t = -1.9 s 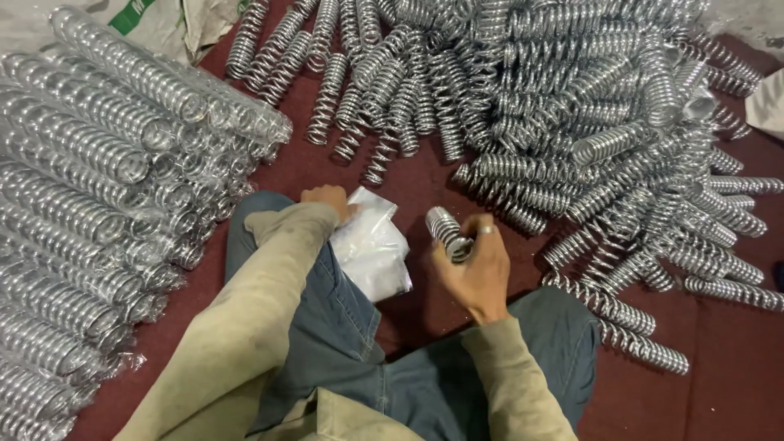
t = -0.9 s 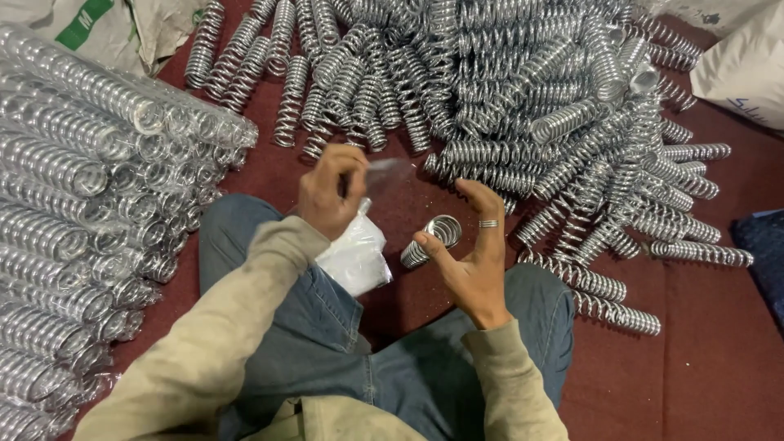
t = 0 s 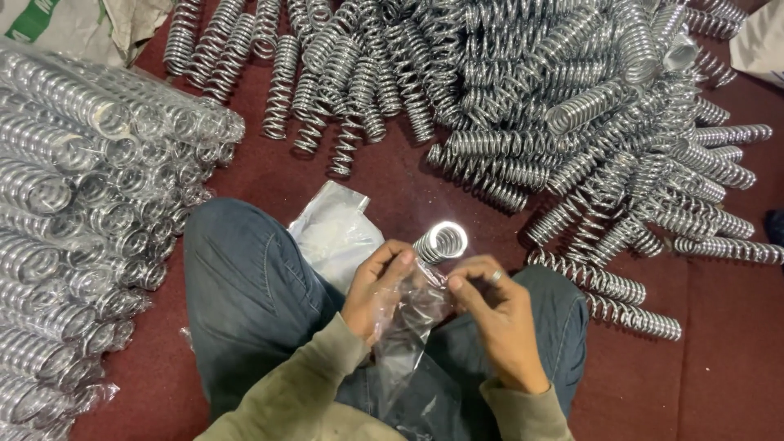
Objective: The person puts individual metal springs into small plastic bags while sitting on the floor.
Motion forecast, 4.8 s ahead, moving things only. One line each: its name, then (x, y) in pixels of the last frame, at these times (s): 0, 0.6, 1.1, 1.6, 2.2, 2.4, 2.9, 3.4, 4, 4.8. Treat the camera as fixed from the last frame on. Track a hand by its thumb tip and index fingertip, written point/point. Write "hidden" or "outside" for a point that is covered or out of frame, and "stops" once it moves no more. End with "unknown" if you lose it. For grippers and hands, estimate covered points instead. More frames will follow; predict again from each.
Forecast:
chrome coil spring: (439, 245) (435, 247) (428, 264) (431, 260) (419, 272) (416, 312) (406, 313) (81, 120) outside outside
chrome coil spring: (534, 69) (534, 69) (534, 69) (534, 69) (534, 69) (534, 69) (534, 69) (534, 69) (534, 69) (420, 241)
clear plastic bag: (410, 337) (426, 260) (415, 285) (446, 254) (420, 271) (418, 309) (408, 312) (82, 120) outside outside
left hand: (411, 254)/(415, 263) (414, 236)/(414, 245) (410, 242)/(406, 252) (403, 275)/(403, 247) (435, 327)/(406, 268) (434, 332)/(429, 293) (473, 350)/(467, 328) (127, 161)/(201, 158) (232, 182)/(226, 177) (313, 191)/(308, 190)
right hand: (455, 284)/(451, 288) (436, 238)/(435, 240) (421, 269)/(439, 232) (520, 243)/(512, 232) (421, 330)/(430, 270) (438, 296)/(429, 287) (464, 324)/(443, 273) (443, 293)/(444, 280) (465, 132)/(496, 105) (413, 206)/(433, 230)

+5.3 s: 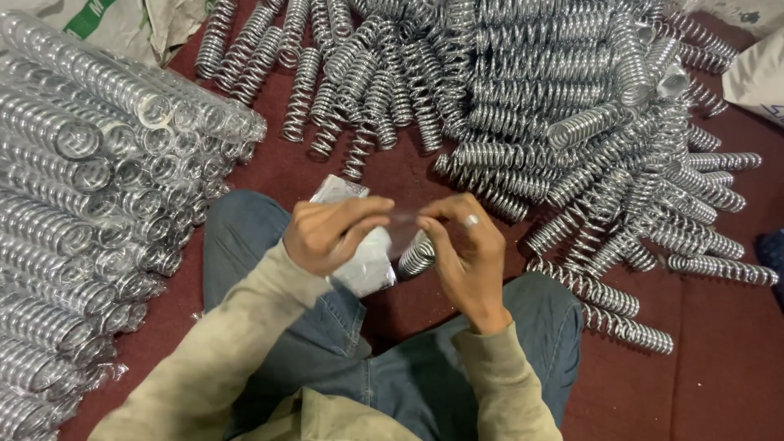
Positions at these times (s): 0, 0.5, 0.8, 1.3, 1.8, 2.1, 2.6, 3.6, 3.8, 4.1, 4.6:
chrome coil spring: (423, 254) (423, 254) (423, 254) (423, 254) (423, 254) (424, 260) (406, 243) (271, 181) (78, 56) (52, 71) (74, 107)
clear plastic bag: (399, 230) (419, 367) (383, 371) (475, 312) (430, 266) (421, 272) (420, 261) (283, 190) (80, 57) (52, 72) (74, 107)
left hand: (383, 218)/(393, 208) (425, 308)/(429, 307) (402, 285)/(409, 306) (418, 244)/(425, 254) (397, 263)/(396, 262) (415, 277)/(412, 251) (432, 314)/(408, 259) (336, 219)/(326, 196) (138, 105)/(152, 67) (163, 132)/(118, 62) (305, 228)/(301, 214)
right hand: (421, 214)/(420, 211) (482, 306)/(481, 315) (444, 316)/(441, 325) (444, 241)/(444, 251) (426, 278)/(437, 267) (430, 294)/(431, 272) (435, 286)/(432, 258) (451, 306)/(452, 300) (450, 307)/(452, 304) (455, 274)/(456, 266) (484, 207)/(512, 165)

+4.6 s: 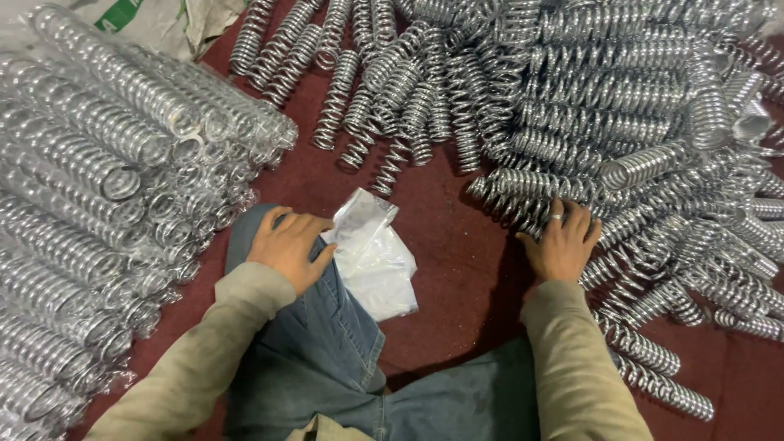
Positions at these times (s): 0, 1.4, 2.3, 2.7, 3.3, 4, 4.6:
chrome coil spring: (545, 186) (464, 305) (465, 303) (465, 303) (465, 303) (465, 303) (453, 279)
clear plastic bag: hidden hidden outside outside (461, 331) (455, 301) (453, 277)
left hand: (332, 250)/(329, 234) (334, 208)/(334, 210) (426, 363)/(439, 398) (433, 379)/(447, 410) (451, 272)/(452, 282) (420, 288)/(417, 290) (444, 330)/(431, 292)
right hand: (520, 238)/(557, 199) (429, 305)/(450, 280) (506, 386)/(487, 386) (471, 385)/(473, 393) (471, 295)/(467, 298) (451, 303)/(466, 291) (428, 351)/(452, 302)

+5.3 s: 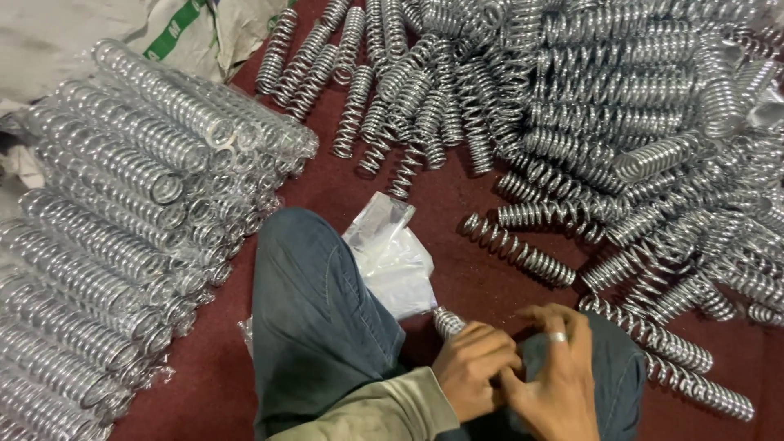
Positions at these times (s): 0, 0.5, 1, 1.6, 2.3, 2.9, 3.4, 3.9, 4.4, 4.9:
chrome coil spring: (466, 339) (290, 274) (172, 208) stops
chrome coil spring: (519, 251) (519, 251) (519, 251) (489, 254) stops
clear plastic bag: (466, 339) (289, 274) (172, 208) stops
clear plastic bag: hidden hidden hidden (388, 196) (460, 184) (471, 374) (458, 382) (453, 345) (494, 362) (520, 326)
left hand: (516, 370)/(515, 365) (323, 334)/(370, 300) (176, 242)/(119, 217) (374, 203)/(357, 176) (430, 170)/(442, 160) (491, 330)/(498, 321) (477, 343)/(481, 342) (477, 272)/(475, 281) (463, 277)/(481, 304) (479, 246)/(477, 261)
right hand: (514, 362)/(517, 323) (506, 337)/(521, 313) (495, 278)/(508, 259) (473, 260)/(492, 239) (466, 255)/(521, 210) (506, 325)/(511, 327) (510, 335)/(511, 343) (511, 297)/(508, 298) (501, 300)/(500, 304) (505, 268)/(502, 271)

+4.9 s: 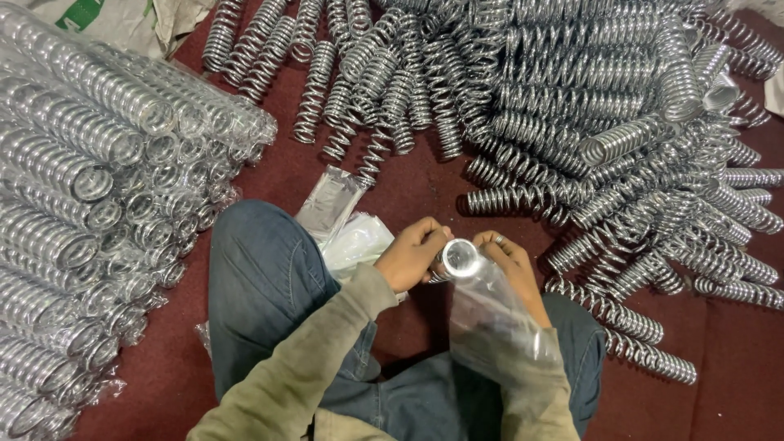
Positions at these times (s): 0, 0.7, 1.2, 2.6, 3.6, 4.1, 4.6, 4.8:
chrome coil spring: (451, 261) (450, 270) (459, 285) (464, 303) (69, 156) stops
chrome coil spring: (517, 201) (517, 201) (517, 201) (517, 201) (528, 203) (463, 261) (472, 263) (472, 263)
clear plastic bag: (490, 312) (447, 277) (442, 288) (462, 300) (69, 156) stops
clear plastic bag: hidden hidden hidden hidden hidden (333, 194) (346, 167) (447, 200)
left hand: (447, 233)/(446, 248) (427, 279)/(428, 251) (459, 341)/(438, 278) (471, 348)/(441, 287) (209, 207)/(172, 180) (329, 186)/(312, 181) (336, 132)/(326, 130) (431, 176)/(414, 168)
right hand: (474, 254)/(471, 257) (448, 305)/(455, 287) (472, 300)/(463, 288) (491, 324)/(465, 284) (518, 190)/(522, 205) (433, 276)/(452, 251) (448, 270)/(505, 223) (476, 259)/(541, 203)

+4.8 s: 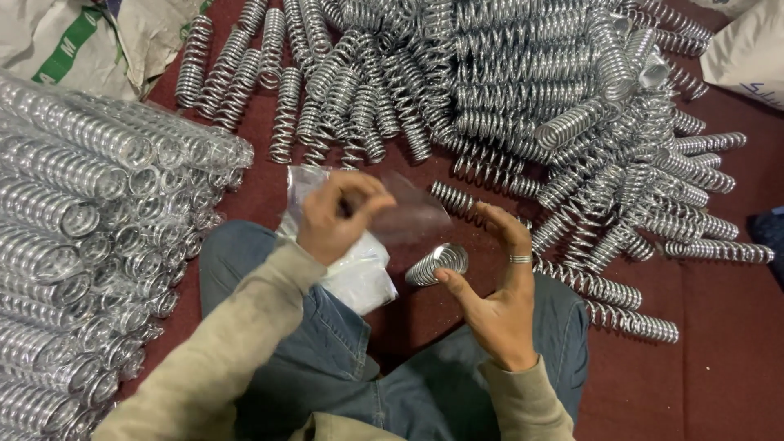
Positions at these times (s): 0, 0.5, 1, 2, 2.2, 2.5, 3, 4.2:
chrome coil spring: (436, 266) (436, 266) (436, 266) (436, 266) (436, 266) (440, 281) (439, 289) (434, 314)
clear plastic bag: (404, 214) (427, 377) (432, 344) (434, 318) (447, 313) (431, 313) (456, 266) (433, 310)
left hand: (387, 194)/(369, 188) (454, 330)/(453, 319) (434, 267)/(436, 279) (412, 266)/(410, 277) (414, 265)/(411, 276) (417, 263)/(413, 275) (397, 290)/(401, 268) (465, 314)/(468, 314)
right hand: (434, 268)/(485, 208) (467, 317)/(474, 320) (470, 276)/(468, 282) (442, 286)/(446, 277) (445, 286)/(452, 273) (441, 295)/(458, 253) (517, 277)/(508, 262) (466, 323)/(473, 316)

